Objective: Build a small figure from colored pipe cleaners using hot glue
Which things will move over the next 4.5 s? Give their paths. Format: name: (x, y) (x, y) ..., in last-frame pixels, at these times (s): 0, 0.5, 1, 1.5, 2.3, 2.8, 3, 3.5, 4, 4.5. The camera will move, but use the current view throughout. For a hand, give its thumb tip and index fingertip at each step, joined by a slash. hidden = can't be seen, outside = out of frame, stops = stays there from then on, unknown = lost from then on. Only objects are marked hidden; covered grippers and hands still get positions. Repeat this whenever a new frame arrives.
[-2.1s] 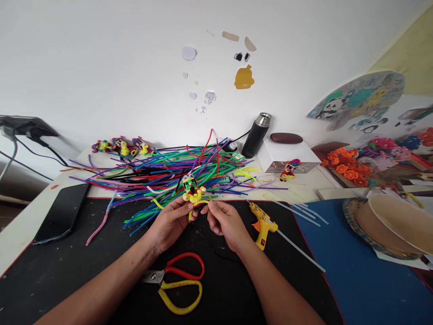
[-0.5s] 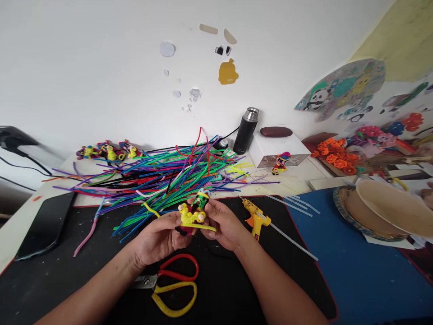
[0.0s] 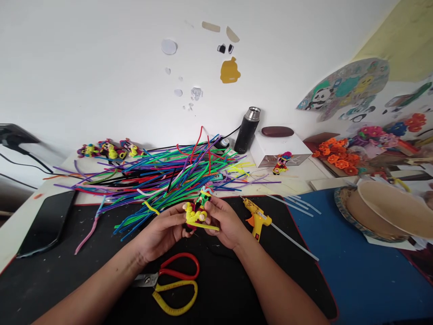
multicolored pipe cleaner figure: (198, 210) (207, 197) (205, 198) (206, 197) (205, 199) (203, 199) (205, 197) (206, 197) stops
yellow pipe cleaner: (202, 226) (206, 209) (209, 218) (208, 217) (206, 216) (206, 216) (207, 215) (209, 214) stops
left hand: (192, 216)/(194, 209) (182, 202)/(187, 197) (208, 207)/(203, 198) (209, 211)/(204, 198) (205, 209)/(199, 196) (206, 213)/(199, 190) (207, 212)/(200, 189) (209, 210)/(204, 191) (211, 208)/(205, 197) (212, 207)/(212, 207)
right hand: (204, 203)/(204, 207) (213, 191)/(214, 199) (207, 196)/(210, 196) (210, 194)/(213, 199) (211, 193)/(212, 200) (208, 195)/(209, 200) (210, 194)/(211, 199) (212, 192)/(213, 197) stops

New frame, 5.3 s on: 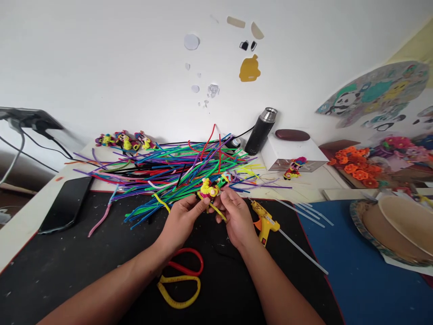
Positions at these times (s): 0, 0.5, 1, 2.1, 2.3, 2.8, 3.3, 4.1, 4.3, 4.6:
multicolored pipe cleaner figure: (212, 188) (209, 185) (213, 187) (201, 200) (200, 200) (200, 201) (195, 202) stops
yellow pipe cleaner: (214, 208) (211, 204) (204, 200) (195, 214) (194, 214) (196, 216) (194, 216) stops
left hand: (213, 198)/(213, 207) (207, 197)/(209, 199) (210, 200)/(211, 205) (185, 187)/(202, 194) (190, 195)/(201, 192) (188, 213)/(200, 191) (187, 216)/(197, 193) (188, 215)/(195, 191) stops
right hand: (222, 191)/(218, 192) (213, 195)/(209, 194) (207, 201)/(206, 209) (200, 215)/(205, 224) stops

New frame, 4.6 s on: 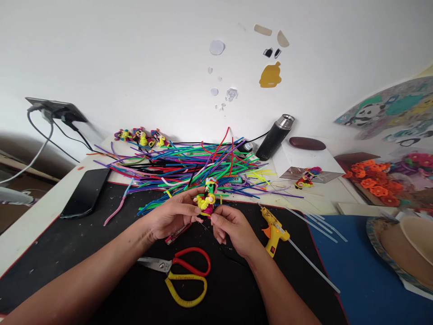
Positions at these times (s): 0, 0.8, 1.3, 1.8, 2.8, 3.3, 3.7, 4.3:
multicolored pipe cleaner figure: (207, 200) (205, 201) (203, 200) stops

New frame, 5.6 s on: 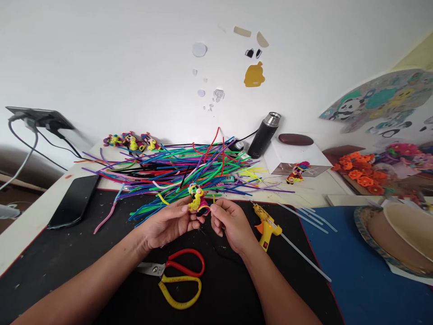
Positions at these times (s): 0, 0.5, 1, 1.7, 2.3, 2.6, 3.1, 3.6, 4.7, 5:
multicolored pipe cleaner figure: (197, 200) (199, 200) (195, 200) (188, 195) (189, 193) (190, 193) (188, 192) (189, 193) (195, 197) (196, 198)
yellow pipe cleaner: (204, 208) (215, 215) (210, 221) (203, 213) (209, 206) (208, 208) (207, 203) (199, 208) (201, 217) (199, 218)
left hand: (190, 208)/(202, 199) (195, 201)/(203, 200) (199, 220)/(206, 197) (195, 212)/(202, 188) (199, 211)/(202, 186) (198, 211)/(204, 186) (197, 207)/(201, 185) (198, 208)/(201, 191) (199, 208)/(203, 200) (201, 204)/(203, 201)
right hand: (210, 205)/(216, 216) (205, 211)/(211, 222) (200, 218)/(202, 226) (204, 210)/(203, 216) (210, 204)/(208, 209) (211, 202)/(212, 211) (212, 202)/(212, 203) (206, 212)/(201, 205) (204, 215)/(200, 217) (203, 216)/(199, 219)

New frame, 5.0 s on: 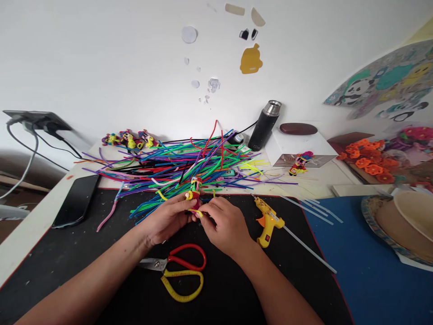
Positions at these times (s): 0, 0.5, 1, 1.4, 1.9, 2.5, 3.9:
multicolored pipe cleaner figure: (194, 193) (195, 192) (198, 202) (190, 184) (198, 178) (203, 183) (204, 185)
yellow pipe cleaner: (198, 213) (205, 209) (213, 231) (207, 214) (215, 194) (219, 197) (218, 202)
left hand: (199, 200)/(201, 196) (203, 201)/(203, 193) (202, 222)/(205, 194) (198, 193)/(199, 186) (202, 178)/(209, 179) (206, 184)/(213, 185) (208, 188)/(212, 189)
right hand: (201, 212)/(198, 215) (202, 212)/(199, 217) (199, 214)/(206, 217) (200, 204)/(202, 213) (210, 197)/(207, 197) (210, 199)/(210, 201) (208, 202)/(211, 203)

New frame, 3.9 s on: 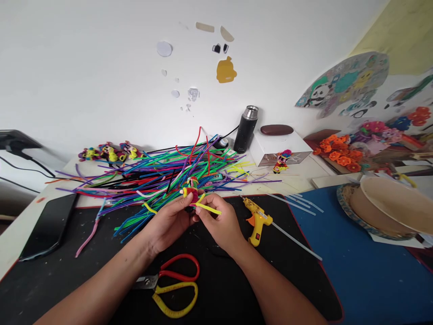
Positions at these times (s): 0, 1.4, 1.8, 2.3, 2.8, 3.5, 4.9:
yellow pipe cleaner: (206, 207) (209, 207) (211, 214) (210, 222) (209, 228) (210, 223) (210, 224)
left hand: (195, 194)/(199, 195) (194, 192)/(196, 193) (198, 197)/(200, 194) (199, 201)/(202, 198) (202, 201)/(205, 200) (199, 198)/(199, 201) (199, 198)/(199, 200)

